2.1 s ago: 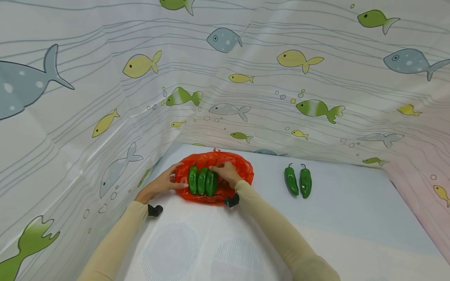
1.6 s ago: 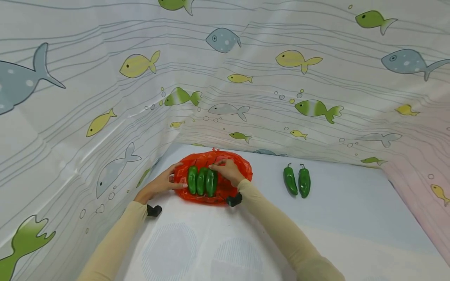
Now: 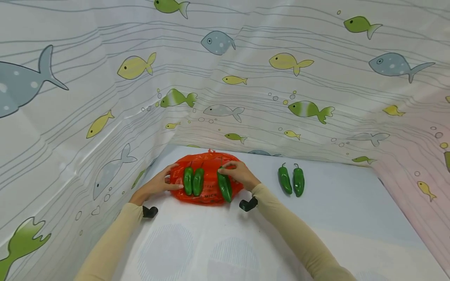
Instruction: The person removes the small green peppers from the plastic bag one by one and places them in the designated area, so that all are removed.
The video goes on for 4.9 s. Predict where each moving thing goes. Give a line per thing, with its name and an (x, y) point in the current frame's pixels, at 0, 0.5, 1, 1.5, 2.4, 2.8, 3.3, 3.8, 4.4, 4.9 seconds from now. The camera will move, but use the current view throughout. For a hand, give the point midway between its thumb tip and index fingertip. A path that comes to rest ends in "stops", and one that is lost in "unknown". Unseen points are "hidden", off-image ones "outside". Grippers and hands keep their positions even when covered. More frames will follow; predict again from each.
small green pepper: (224, 187) (232, 182) (241, 180) (250, 179) (270, 177) (280, 177) (290, 178) (299, 179) (310, 181) (312, 184)
right hand: (216, 171) (224, 166) (233, 164) (243, 163) (265, 161) (276, 161) (286, 161) (295, 163) (307, 167) (309, 169)

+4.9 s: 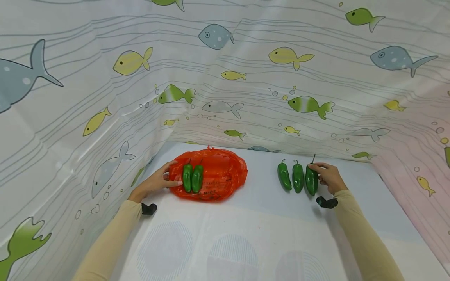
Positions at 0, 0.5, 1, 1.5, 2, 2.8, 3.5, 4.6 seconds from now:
right hand: (309, 165) (308, 167) (307, 167) (307, 168) (311, 166) (299, 158) (274, 155) (239, 160)

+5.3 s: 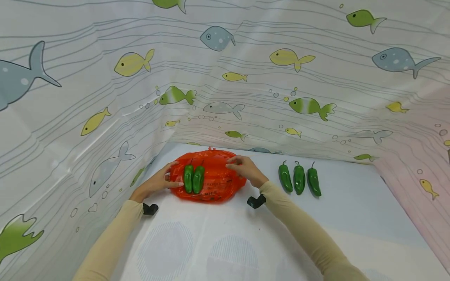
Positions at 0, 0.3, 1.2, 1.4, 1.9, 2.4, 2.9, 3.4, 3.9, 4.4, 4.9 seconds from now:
small green pepper: (198, 180) (198, 180) (198, 180) (198, 180) (199, 180) (198, 181) (199, 184) (201, 184) (206, 181) (210, 184) (216, 185)
right hand: (223, 164) (217, 166) (201, 169) (197, 171) (196, 170) (195, 171) (195, 175) (197, 171) (200, 167) (204, 170) (208, 169)

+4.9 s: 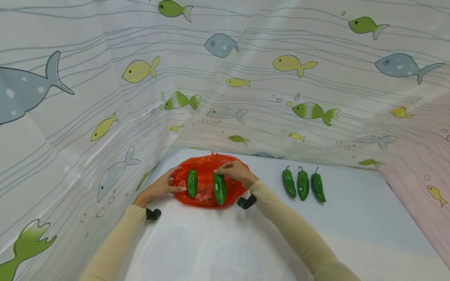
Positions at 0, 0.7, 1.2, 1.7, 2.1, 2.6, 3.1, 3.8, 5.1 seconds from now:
small green pepper: (219, 189) (226, 186) (233, 183) (241, 182) (248, 181) (256, 181) (266, 180) (280, 179) (310, 182)
right hand: (212, 173) (219, 169) (226, 167) (234, 166) (241, 165) (250, 164) (259, 164) (274, 163) (305, 165)

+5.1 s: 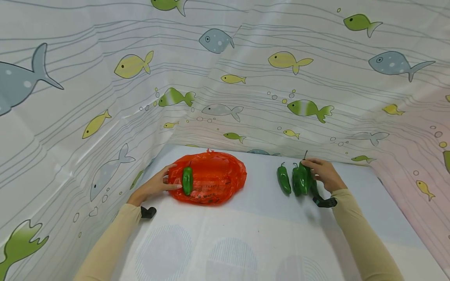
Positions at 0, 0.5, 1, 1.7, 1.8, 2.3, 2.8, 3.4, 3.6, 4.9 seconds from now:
small green pepper: (304, 179) (315, 181) (322, 183) (326, 185) stops
right hand: (300, 162) (310, 165) (318, 168) (322, 170) (322, 171) (320, 172) (322, 174) (325, 173) (327, 170) (292, 155)

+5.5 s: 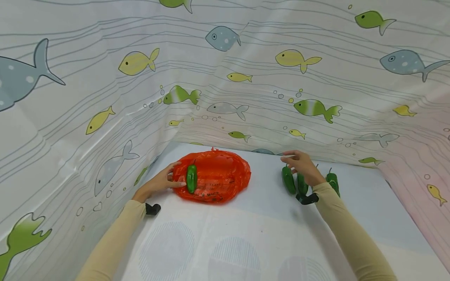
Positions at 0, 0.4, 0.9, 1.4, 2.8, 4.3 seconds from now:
right hand: (280, 156) (263, 158) (244, 161) (228, 166) (199, 167) (187, 173)

